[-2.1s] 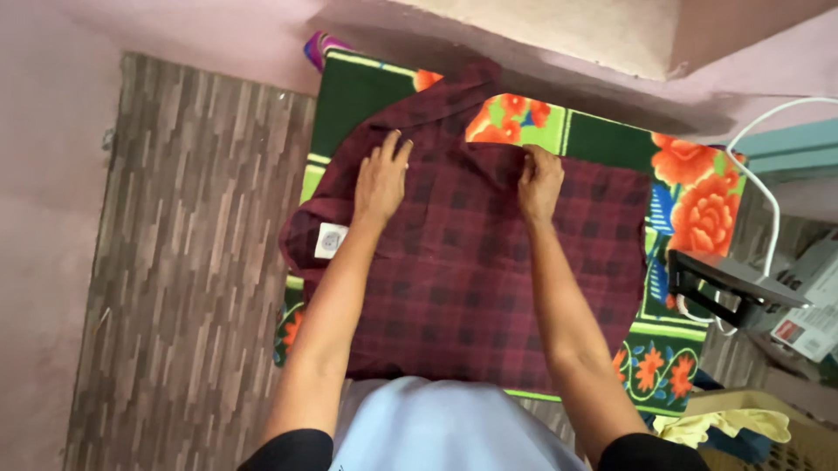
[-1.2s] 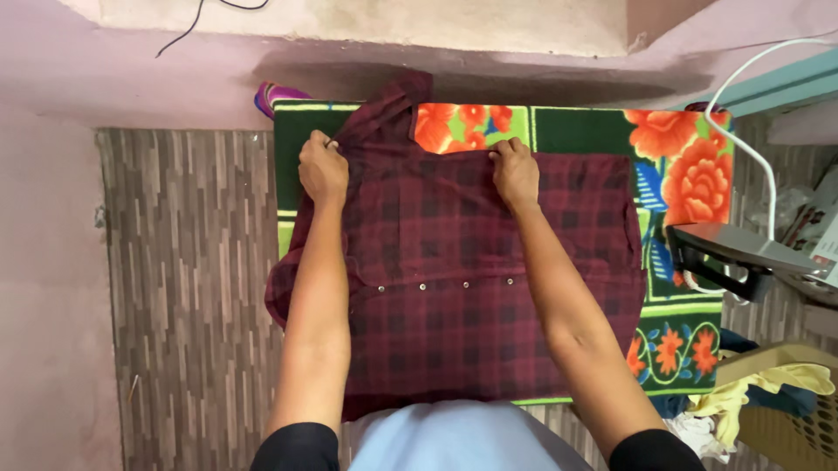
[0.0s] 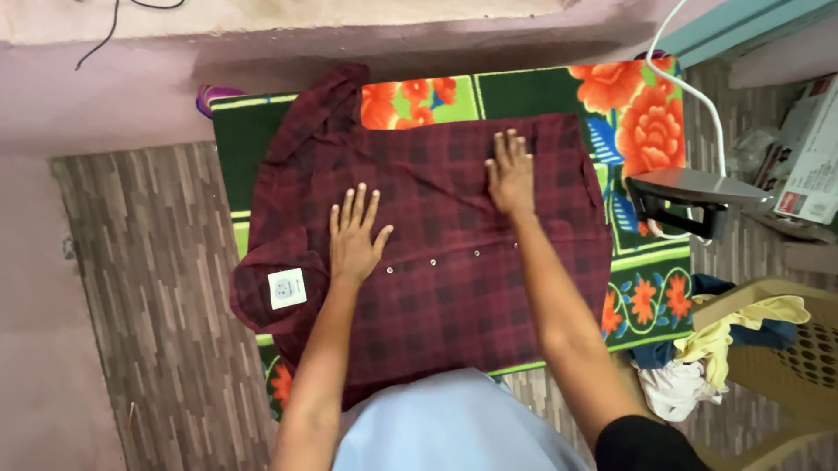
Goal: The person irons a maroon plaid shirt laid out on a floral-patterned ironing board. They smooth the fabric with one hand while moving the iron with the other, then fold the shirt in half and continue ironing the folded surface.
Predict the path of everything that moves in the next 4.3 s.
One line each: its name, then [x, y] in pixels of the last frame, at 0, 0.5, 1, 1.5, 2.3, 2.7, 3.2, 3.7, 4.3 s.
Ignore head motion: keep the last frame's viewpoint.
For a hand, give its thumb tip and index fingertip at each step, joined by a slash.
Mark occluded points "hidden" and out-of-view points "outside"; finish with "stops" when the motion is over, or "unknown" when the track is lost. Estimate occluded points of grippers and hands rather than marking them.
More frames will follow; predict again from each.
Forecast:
maroon plaid shirt: [422, 243] [410, 243] [410, 250] [410, 252] [423, 262] [424, 247] [414, 246] stops
left hand: [390, 227]/[374, 190] [399, 263]/[401, 248] [380, 268]/[379, 260] [335, 285]/[335, 271] [413, 249]/[393, 224] [430, 246]/[410, 166] [420, 247]/[424, 155] [458, 229]/[444, 148] [430, 215]/[397, 152]
right hand: [487, 163]/[498, 135] [547, 140]/[561, 122] [565, 219]/[591, 213] [584, 220]/[593, 221] [491, 236]/[489, 210] [503, 187]/[525, 157] [561, 125]/[571, 126] [494, 149]/[490, 128] [518, 152]/[549, 124]

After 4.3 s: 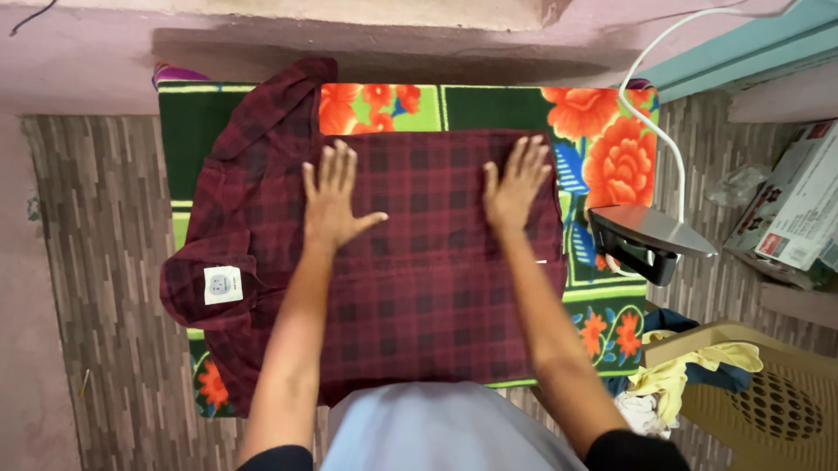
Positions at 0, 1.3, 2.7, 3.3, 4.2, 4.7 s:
left hand: [387, 220]/[356, 153] [255, 286]/[253, 294] [265, 290]/[251, 293] [374, 250]/[348, 203] [337, 184]/[309, 148] [283, 206]/[225, 195]
right hand: [486, 165]/[520, 139] [544, 249]/[570, 251] [550, 252]/[569, 255] [394, 249]/[384, 220] [488, 140]/[515, 109] [486, 184]/[507, 155]

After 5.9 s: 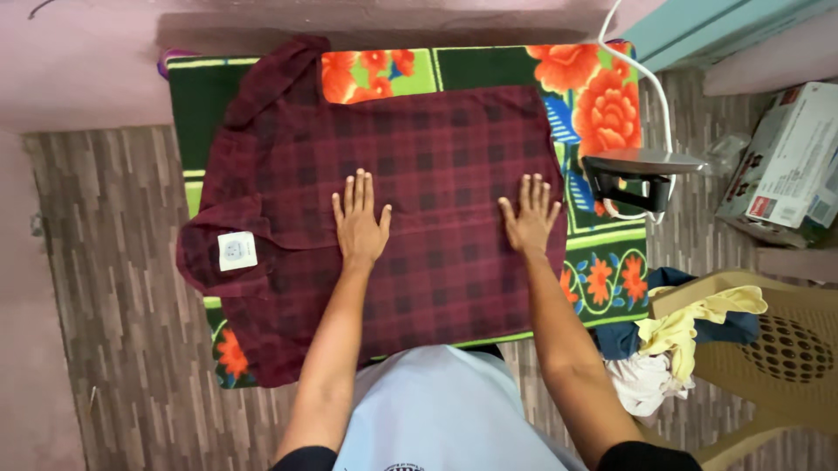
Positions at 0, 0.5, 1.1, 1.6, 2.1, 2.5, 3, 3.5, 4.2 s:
clothes iron with white cord: [634, 177] [634, 177] [625, 178] [540, 167] [437, 193] [479, 181] [445, 144] [424, 139] [427, 133]
left hand: [389, 206]/[367, 172] [459, 221]/[455, 193] [533, 225]/[528, 200] [422, 234]/[396, 214] [405, 239]/[366, 225] [361, 228]/[326, 226] [379, 208]/[360, 172] [382, 216]/[350, 153] [349, 144]/[330, 124]
right hand: [502, 201]/[529, 176] [553, 228]/[574, 216] [629, 191]/[637, 185] [545, 175]/[552, 156] [427, 201]/[430, 180] [478, 193]/[478, 175] [434, 139]/[447, 125] [413, 138]/[423, 121] [417, 135]/[427, 117]

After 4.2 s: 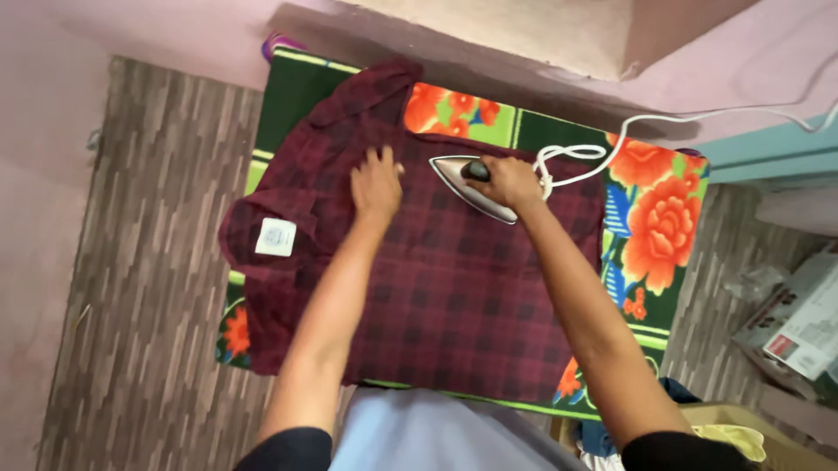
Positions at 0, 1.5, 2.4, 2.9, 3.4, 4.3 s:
clothes iron with white cord: [477, 184] [456, 164] [462, 166] [503, 185] [542, 227] [573, 214]
left hand: [398, 170]/[388, 146] [421, 198]/[402, 161] [423, 214]/[398, 175] [435, 224]/[396, 173] [446, 229]/[426, 185] [496, 263]/[488, 192]
right hand: [467, 185]/[482, 170] [447, 164]/[463, 150] [453, 158]/[476, 153] [496, 171]/[519, 172] [536, 216]/[555, 213] [572, 203]/[592, 202]

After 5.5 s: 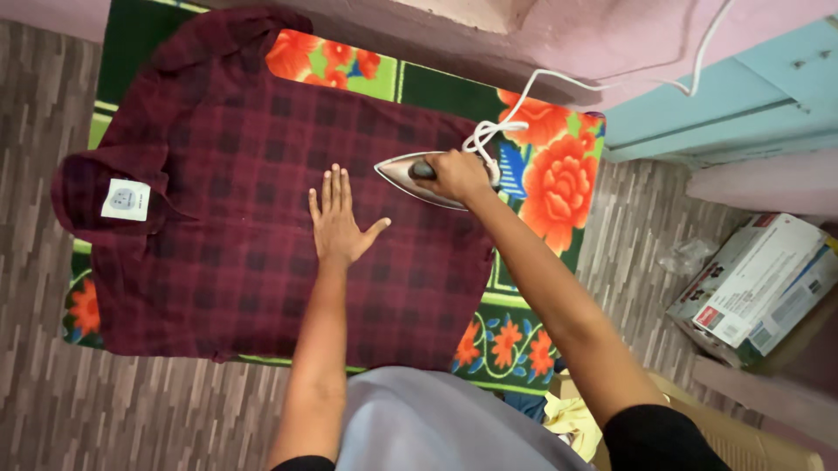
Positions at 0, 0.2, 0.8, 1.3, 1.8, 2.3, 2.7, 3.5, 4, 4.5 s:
clothes iron with white cord: [424, 178] [422, 149] [495, 160] [401, 161] [431, 121] [429, 189] [459, 214] [487, 173] [493, 196] [415, 241]
left hand: [390, 221]/[339, 169] [390, 223]/[339, 170] [386, 221]/[340, 169] [384, 219]/[332, 166] [382, 220]/[330, 169] [362, 214]/[329, 168] [356, 212]/[329, 172] [375, 226]/[335, 197] [373, 227]/[335, 198] [322, 230]/[277, 201]
right hand: [416, 183]/[428, 169] [413, 149]/[428, 132] [486, 153]/[508, 146] [392, 160]/[408, 146] [418, 107]/[444, 102] [420, 193]/[433, 178] [459, 231]/[466, 215] [478, 162]/[504, 156] [485, 195]/[504, 183] [412, 249]/[420, 230]

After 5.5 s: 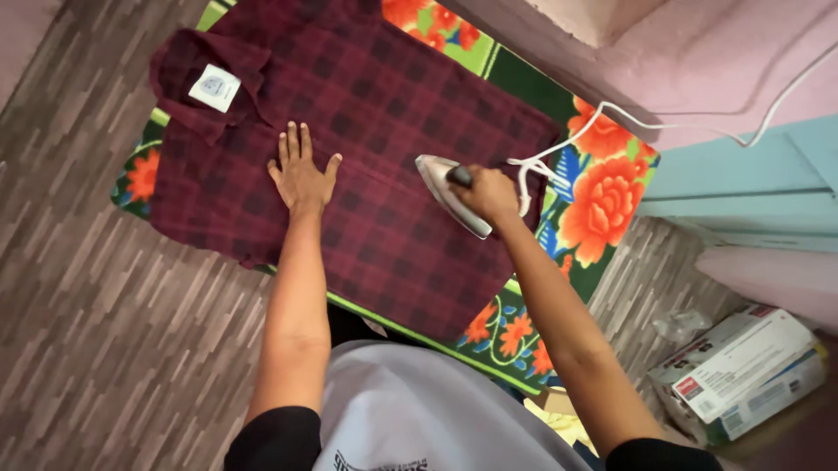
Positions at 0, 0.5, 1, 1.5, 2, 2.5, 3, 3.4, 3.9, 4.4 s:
clothes iron with white cord: [456, 192] [421, 150] [393, 116] [367, 66] [366, 61] [342, 85] [301, 48] [293, 48] [278, 36] [274, 22]
left hand: [339, 157]/[301, 123] [326, 156]/[296, 116] [321, 155]/[299, 109] [311, 149]/[280, 105] [308, 148]/[273, 106] [310, 147]/[271, 103] [309, 150]/[270, 107] [236, 76]/[232, 42] [215, 49]/[220, 45] [221, 44]/[217, 40]
right hand: [449, 190]/[461, 178] [412, 148]/[426, 136] [385, 108]/[404, 101] [357, 54]/[381, 52] [355, 44]/[381, 42] [331, 71]/[354, 67] [287, 30]/[313, 25] [280, 37]/[305, 33] [263, 25]/[290, 21] [259, 17]/[283, 13]

